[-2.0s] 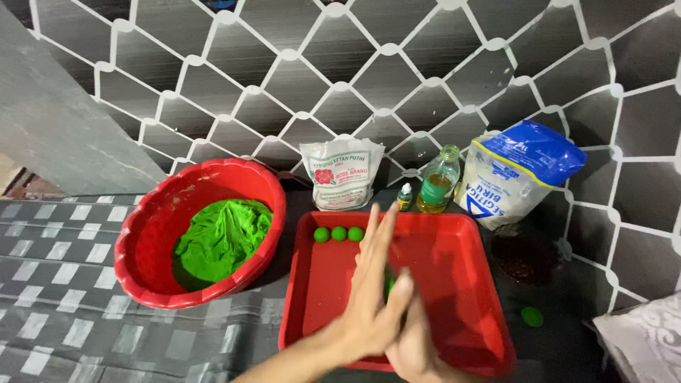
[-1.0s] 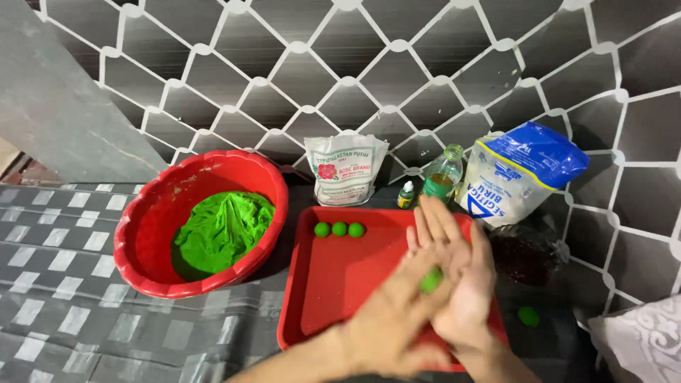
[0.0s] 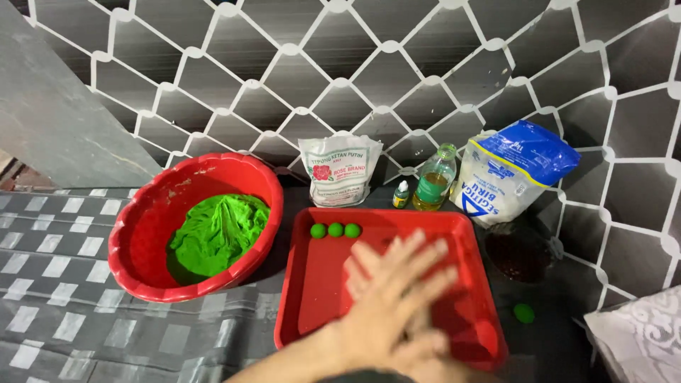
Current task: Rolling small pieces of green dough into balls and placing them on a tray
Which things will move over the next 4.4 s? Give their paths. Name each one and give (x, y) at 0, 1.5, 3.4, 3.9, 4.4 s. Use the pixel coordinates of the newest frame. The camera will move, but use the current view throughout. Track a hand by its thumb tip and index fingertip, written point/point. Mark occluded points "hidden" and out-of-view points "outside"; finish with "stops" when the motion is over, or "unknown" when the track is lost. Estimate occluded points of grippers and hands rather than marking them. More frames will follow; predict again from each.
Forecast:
green dough ball: hidden (403, 276) (368, 266) hidden hidden
left hand: (438, 346)/(452, 280) (391, 275)/(395, 231) (346, 230)/(373, 208) (340, 233)/(371, 211) (346, 245)/(367, 222)
right hand: (435, 262)/(380, 233) (424, 253)/(428, 206) (377, 260)/(385, 207) (360, 300)/(361, 241) (359, 302)/(356, 241)

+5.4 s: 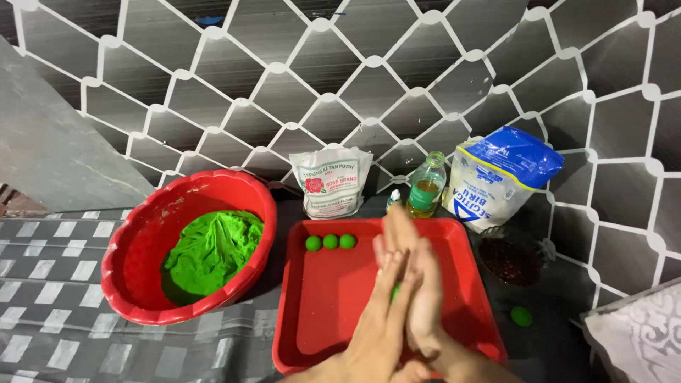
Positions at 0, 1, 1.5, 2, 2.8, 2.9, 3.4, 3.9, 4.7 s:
green dough ball: (396, 290) (387, 298) (401, 291) (406, 292) (409, 290) (403, 289) (376, 286) (393, 295) (373, 303)
left hand: (417, 358)/(403, 265) (406, 315)/(407, 256) (408, 322)/(417, 272) (425, 368)/(424, 296) outside/(433, 290) (424, 361)/(425, 281) (390, 281)/(384, 235) (380, 294)/(386, 249) (362, 268)/(378, 250)
right hand: (426, 252)/(397, 212) (402, 295)/(374, 262) (430, 261)/(402, 245) (436, 252)/(402, 225) (433, 247)/(394, 225) (412, 268)/(378, 242) (406, 285)/(387, 247) (412, 275)/(409, 232) (375, 314)/(380, 250)

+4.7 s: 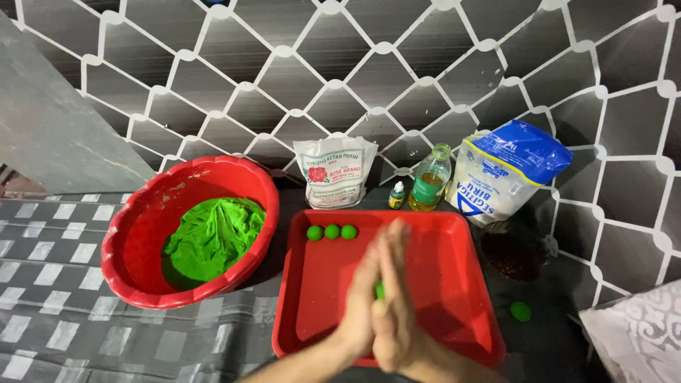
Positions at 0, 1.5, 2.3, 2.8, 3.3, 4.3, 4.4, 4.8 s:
green dough ball: (380, 289) (373, 276) (403, 280) (379, 285) (364, 287) (367, 281) (367, 280) (367, 275)
left hand: (369, 255)/(385, 238) (339, 241)/(373, 213) (389, 281)/(398, 237) (350, 242)/(392, 223) (335, 230)/(390, 208) (368, 268)/(405, 259) (344, 245)/(374, 224) (325, 233)/(377, 215)
right hand: (383, 300)/(389, 237) (393, 281)/(388, 229) (426, 245)/(430, 199) (372, 287)/(378, 235) (338, 319)/(343, 266) (360, 269)/(366, 214) (358, 287)/(362, 234) (357, 282)/(365, 228)

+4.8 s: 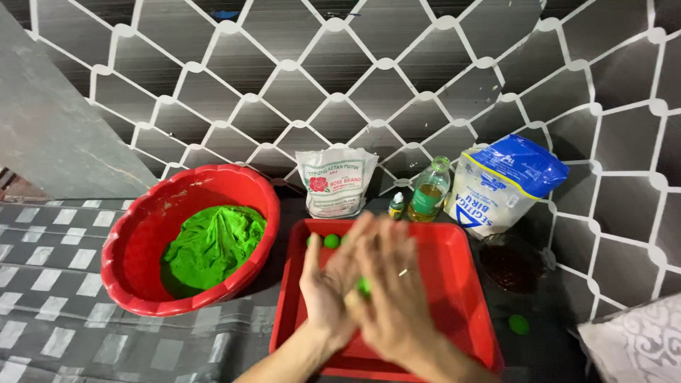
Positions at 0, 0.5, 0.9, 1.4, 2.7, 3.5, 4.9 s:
green dough ball: (365, 285) hidden hidden hidden (413, 300) (411, 295) hidden
left hand: (324, 242)/(375, 226) (358, 250)/(383, 229) (340, 246)/(379, 226) (368, 273)/(403, 258) (427, 354)/(428, 285) (420, 324)/(412, 260) (377, 290)/(372, 230)
right hand: (355, 292)/(364, 239) (340, 339)/(352, 262) (344, 336)/(355, 261) (369, 299)/(382, 234) (451, 250)/(422, 223) (446, 248)/(408, 219) (396, 302)/(391, 259)

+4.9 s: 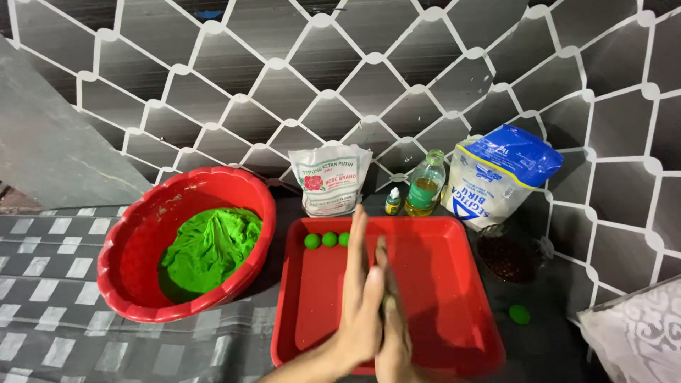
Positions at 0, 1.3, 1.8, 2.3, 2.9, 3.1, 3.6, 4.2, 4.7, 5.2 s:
green dough ball: hidden (367, 290) (369, 282) (366, 279) (365, 273) (367, 272) (373, 271) (401, 269) (401, 274) (374, 274)
left hand: (376, 287)/(369, 226) (357, 257)/(372, 255) (367, 261)/(378, 264) (363, 256)/(376, 258) (350, 230)/(377, 215) (383, 263)/(407, 252) (358, 237)/(376, 213) (403, 286)/(407, 232) (391, 283)/(395, 236) (352, 239)/(388, 212)
right hand: (396, 297)/(390, 254) (362, 323)/(345, 283) unknown

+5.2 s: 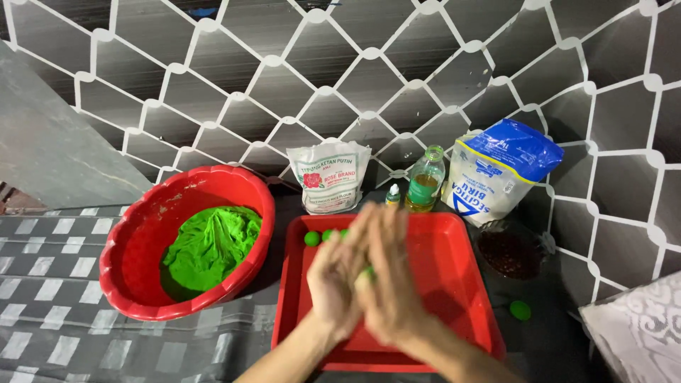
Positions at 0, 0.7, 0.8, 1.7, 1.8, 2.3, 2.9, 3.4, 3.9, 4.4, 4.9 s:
green dough ball: (369, 274) (365, 268) (365, 268) (364, 267) (386, 271) (400, 287) (382, 277) (402, 266) (408, 272) (365, 283) hidden
left hand: (347, 240)/(383, 212) (375, 263)/(408, 252) (346, 237)/(377, 213) (341, 236)/(348, 200) (371, 274)/(377, 222) (423, 336)/(419, 260) (396, 283)/(395, 232) (398, 307)/(394, 242) (401, 315)/(397, 240) (342, 258)/(367, 220) (334, 238)/(368, 208)
right hand: (366, 273)/(380, 218) (372, 242)/(386, 190) (359, 264)/(370, 211) (378, 274)/(377, 223) (407, 249)/(403, 204) (431, 240)/(394, 207) (416, 266)/(380, 241) (446, 236)/(407, 204) (436, 242)/(424, 201) (353, 299)/(379, 238) (338, 330)/(345, 261)

